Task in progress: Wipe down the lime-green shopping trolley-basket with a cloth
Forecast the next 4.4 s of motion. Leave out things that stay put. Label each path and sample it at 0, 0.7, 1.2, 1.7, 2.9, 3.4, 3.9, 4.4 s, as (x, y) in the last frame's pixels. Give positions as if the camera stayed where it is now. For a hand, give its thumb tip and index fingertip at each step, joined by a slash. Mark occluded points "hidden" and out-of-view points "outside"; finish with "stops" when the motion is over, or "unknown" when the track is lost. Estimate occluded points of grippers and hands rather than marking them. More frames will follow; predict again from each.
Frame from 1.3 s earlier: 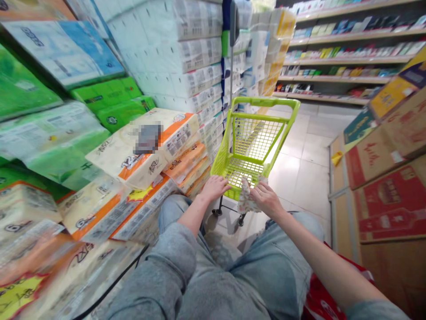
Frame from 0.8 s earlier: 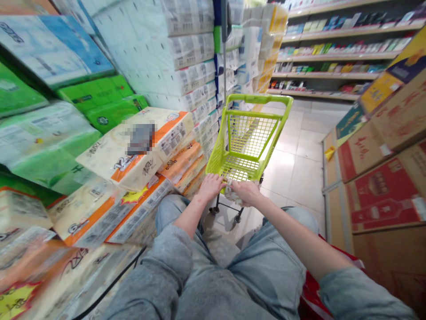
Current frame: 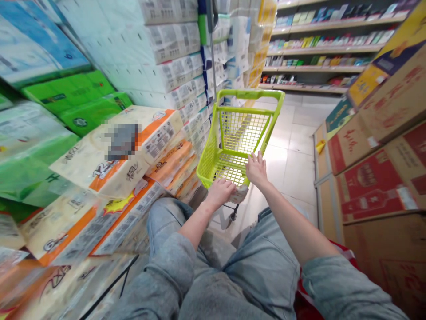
greyish-white patterned cloth: (240, 193) (237, 194) (203, 188) (216, 191) (221, 202) (217, 197) (218, 198) (212, 197)
left hand: (234, 191)/(232, 189) (236, 192)/(235, 190) (201, 183)/(204, 182) (212, 186)/(214, 185) (217, 192)/(217, 190) (214, 191)/(214, 191) (218, 192)/(216, 190) (206, 190)/(205, 188)
right hand: (247, 164)/(247, 155) (243, 170)/(239, 157) (246, 173)/(240, 157) (251, 170)/(246, 159) (250, 170)/(243, 167) (225, 178)/(232, 184) (220, 182)/(228, 188) (220, 182)/(228, 190)

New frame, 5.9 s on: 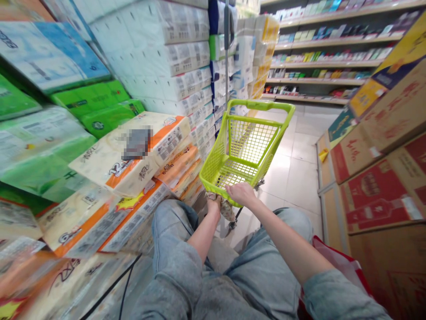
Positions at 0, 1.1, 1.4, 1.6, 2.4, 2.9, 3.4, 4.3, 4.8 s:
greyish-white patterned cloth: hidden (223, 204) (230, 206) (229, 206) (228, 189) (211, 173) (213, 177) (227, 184) (228, 182)
right hand: (226, 186)/(233, 194) (227, 183)/(234, 190) (227, 183)/(234, 189) (228, 183)/(236, 190) (234, 187)/(240, 193) (234, 188)/(243, 196) (235, 188)/(243, 196) (238, 182)/(242, 190) (240, 190)/(245, 199)

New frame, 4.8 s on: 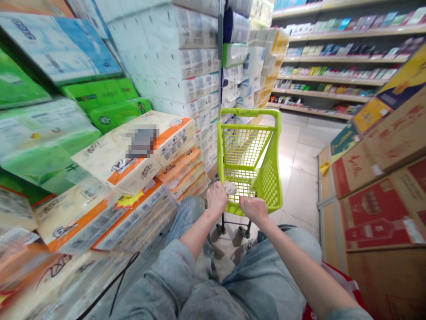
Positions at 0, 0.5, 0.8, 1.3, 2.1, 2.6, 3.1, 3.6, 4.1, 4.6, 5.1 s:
greyish-white patterned cloth: (229, 188) (228, 173) (230, 181) (228, 181) (230, 191) (233, 189) (224, 185) (220, 199) (220, 200) (229, 184) (226, 187)
left hand: (223, 189)/(222, 188) (226, 175)/(217, 174) (229, 192)/(224, 189) (224, 177)/(223, 192) (234, 193)/(225, 189) (230, 186)/(222, 179) (218, 175)/(224, 182) (186, 155)/(182, 149) (169, 148)/(165, 146) (225, 194)/(228, 190) (226, 199)/(230, 191)
right hand: (241, 197)/(245, 206) (242, 196)/(246, 206) (244, 197)/(248, 206) (244, 196)/(249, 206) (243, 196)/(247, 204) (244, 196)/(248, 205) (228, 189)/(231, 172) (227, 189)/(226, 174) (227, 190)/(227, 174) (228, 187)/(232, 178) (227, 177)/(228, 181)

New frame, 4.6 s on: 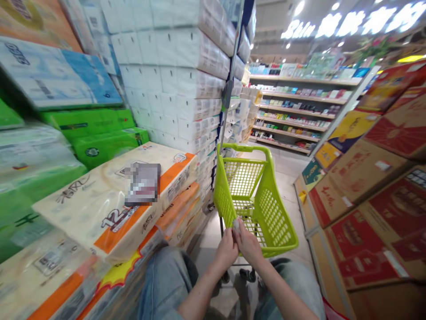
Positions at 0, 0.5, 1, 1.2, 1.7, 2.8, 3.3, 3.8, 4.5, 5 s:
lime-green shopping trolley-basket: (250, 199) (250, 195) (252, 197) (252, 199) (253, 199) (257, 202) (254, 198) (252, 197) (257, 202) (259, 202)
greyish-white patterned cloth: (236, 226) (233, 229) (229, 218) (234, 225) hidden (247, 223) (260, 226) (266, 228) (282, 234) (259, 223)
left hand: (234, 239)/(237, 233) (235, 245)/(238, 235) (236, 248)/(235, 230) (240, 252)/(240, 235) (244, 256)/(246, 242) (234, 234)/(242, 226) (234, 203)/(240, 192) (242, 205)/(242, 202) stops
right hand: (237, 230)/(238, 218) (235, 218)/(234, 222) (231, 207)/(230, 212) (235, 217)/(235, 219) unknown

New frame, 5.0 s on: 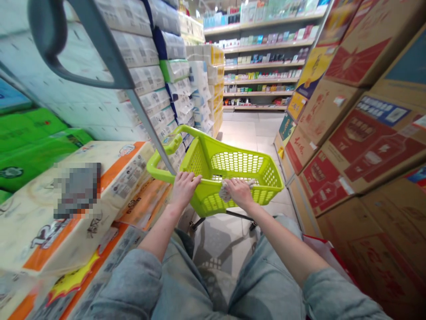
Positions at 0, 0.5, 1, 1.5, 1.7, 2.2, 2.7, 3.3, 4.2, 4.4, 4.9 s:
lime-green shopping trolley-basket: (220, 172) (224, 176) (221, 176) (213, 180) stops
greyish-white patterned cloth: (226, 191) (267, 191) (225, 191) (264, 181) (263, 179) (241, 188) (226, 200) (254, 195) (244, 196) (246, 199) (243, 203)
left hand: (199, 182)/(202, 178) (209, 187)/(211, 180) (205, 189)/(204, 184) (211, 193)/(202, 193) (211, 191)/(203, 192) (213, 191)/(205, 192) (219, 191)/(208, 191) stops
right hand: (226, 186)/(225, 181) (269, 185)/(268, 182) (224, 190)/(221, 182) (267, 180)/(265, 172) (259, 183)/(264, 172) (246, 189)/(247, 181) (229, 200)/(228, 199) (260, 191)/(261, 191) (250, 192)/(248, 189) (251, 194)/(248, 189) (251, 195)/(249, 197)

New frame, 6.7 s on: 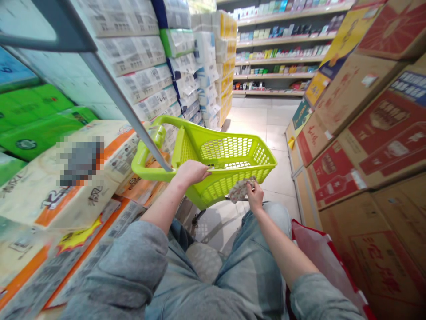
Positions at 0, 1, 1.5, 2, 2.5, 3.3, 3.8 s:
greyish-white patterned cloth: (240, 190) (233, 191) (236, 187) (235, 191) (237, 193) (231, 193) (230, 193)
right hand: (248, 184)/(246, 185) (242, 176)/(241, 179) (242, 175)/(241, 180) (242, 179)/(243, 180) (243, 179)/(243, 182) (236, 181)/(236, 185) (236, 182)/(237, 184)

